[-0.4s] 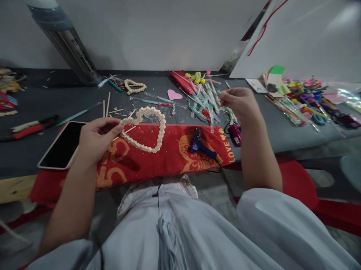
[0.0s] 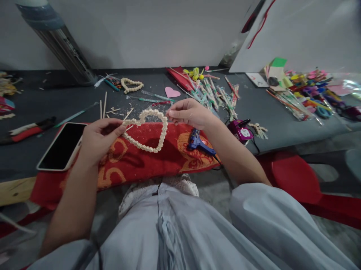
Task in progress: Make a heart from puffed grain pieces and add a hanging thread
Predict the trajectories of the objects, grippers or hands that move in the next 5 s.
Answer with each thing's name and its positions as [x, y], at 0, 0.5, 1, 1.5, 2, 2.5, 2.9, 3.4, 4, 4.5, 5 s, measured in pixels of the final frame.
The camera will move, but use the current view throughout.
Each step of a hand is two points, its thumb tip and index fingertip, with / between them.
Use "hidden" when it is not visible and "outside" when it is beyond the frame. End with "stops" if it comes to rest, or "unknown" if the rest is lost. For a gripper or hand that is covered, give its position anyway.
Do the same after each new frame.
large open heart of cream puffed pieces: [147, 130] [149, 135] [147, 132] [144, 122] [147, 112] [147, 104] [150, 108] [155, 111] [157, 110] [142, 104] [141, 105]
left hand: [128, 127]/[123, 124] [131, 129]/[128, 127] [130, 129]/[125, 126] [129, 124]/[121, 120] [131, 117]/[123, 113] [127, 112]/[122, 109] [129, 116]/[129, 112] [133, 122]/[134, 119] [135, 121]/[136, 115] [118, 114]/[117, 111] [120, 115]/[117, 113]
right hand: [163, 117]/[167, 117] [164, 126]/[169, 122] [172, 108]/[180, 112] [203, 98]/[211, 107] [165, 130]/[169, 130] [166, 130]/[168, 131] [167, 128]/[162, 127] [167, 128]/[160, 132] [166, 128]/[162, 130] [181, 127]/[180, 131] [160, 126]/[162, 130]

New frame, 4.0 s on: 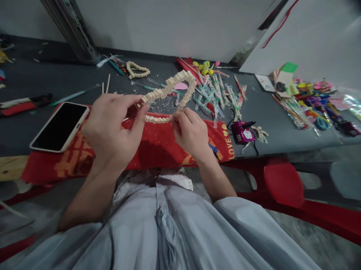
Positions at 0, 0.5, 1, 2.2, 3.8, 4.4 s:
large open heart of cream puffed pieces: [168, 97] [153, 88] [151, 90] [143, 98] [156, 129] [156, 129]
left hand: [145, 106]/[145, 100] [126, 97]/[123, 93] [126, 99]/[123, 96] [123, 105]/[119, 102] [162, 99]/[165, 100] [109, 121]/[113, 119]
right hand: [173, 118]/[168, 121] [190, 119]/[187, 123] [169, 116]/[168, 121] [243, 115]/[243, 122] [186, 105]/[186, 107] [198, 100]/[200, 102]

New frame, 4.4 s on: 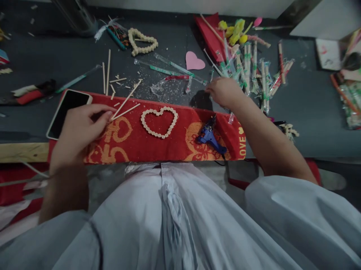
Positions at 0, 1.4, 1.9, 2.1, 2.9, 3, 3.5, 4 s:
left hand: [110, 115]/[114, 112] [125, 134]/[131, 132] [126, 133]/[131, 127] [137, 135]/[134, 117] [152, 136]/[141, 114] [152, 136]/[141, 113] [153, 133]/[142, 109] [154, 130]/[149, 108]

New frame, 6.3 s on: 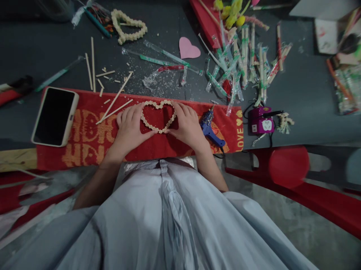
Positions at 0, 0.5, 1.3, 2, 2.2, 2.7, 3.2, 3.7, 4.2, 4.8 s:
left hand: [155, 130]/[147, 104] [155, 130]/[146, 104] [155, 132]/[155, 125] [155, 133]/[157, 129] [155, 132]/[157, 130] [155, 129]/[156, 129] [150, 121]/[158, 109] [143, 138]/[144, 123] [152, 146]/[157, 132] [144, 146]/[153, 140]
right hand: [167, 130]/[169, 103] [166, 131]/[169, 104] [170, 131]/[165, 122] [168, 131]/[164, 131] [167, 130]/[164, 131] [162, 135]/[160, 134] [172, 121]/[164, 109] [178, 133]/[175, 120] [169, 144]/[166, 130] [170, 139]/[167, 133]

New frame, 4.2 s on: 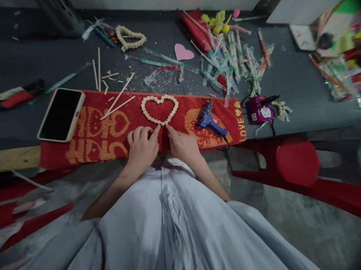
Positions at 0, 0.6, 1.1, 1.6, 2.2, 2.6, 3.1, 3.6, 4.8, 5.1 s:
left hand: [154, 140]/[159, 127] [147, 138]/[156, 133] [135, 128]/[141, 121] [124, 128]/[133, 122] [113, 135]/[125, 129] [131, 131]/[141, 128] [156, 127]/[161, 128] [172, 114]/[173, 119] [186, 117]/[182, 122] [186, 117]/[182, 123]
right hand: [171, 137]/[168, 125] [172, 131]/[169, 127] [168, 121]/[165, 122] [158, 116]/[153, 118] [148, 120]/[143, 121] [160, 119]/[154, 119] [188, 120]/[183, 119] [208, 116]/[201, 113] [223, 119]/[216, 117] [223, 120]/[217, 118]

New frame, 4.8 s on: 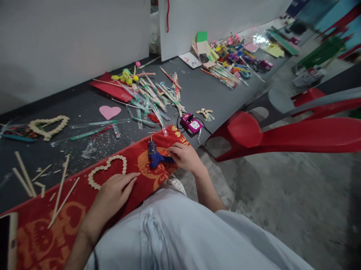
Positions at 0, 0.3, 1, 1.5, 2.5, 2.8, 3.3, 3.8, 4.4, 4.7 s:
small cream puffed heart with a stick: [49, 127] [49, 127] [49, 127] [49, 127] [49, 127] [49, 127] [59, 131] [63, 112] [57, 115] [21, 117]
left hand: [134, 179]/[139, 176] [135, 179]/[139, 176] [124, 185]/[134, 179] [112, 194]/[123, 186] [90, 211]/[105, 202] [80, 215]/[95, 205] [73, 213]/[89, 204] [75, 210]/[91, 202] [77, 215]/[91, 207] [67, 223]/[84, 211]
right hand: [169, 152]/[165, 152] [171, 152]/[166, 152] [161, 154]/[161, 155] [158, 132]/[159, 133] [109, 138]/[113, 138] [81, 123]/[82, 124] [66, 117]/[70, 118] [65, 100]/[65, 105] [53, 100]/[52, 105] [9, 102]/[11, 107]

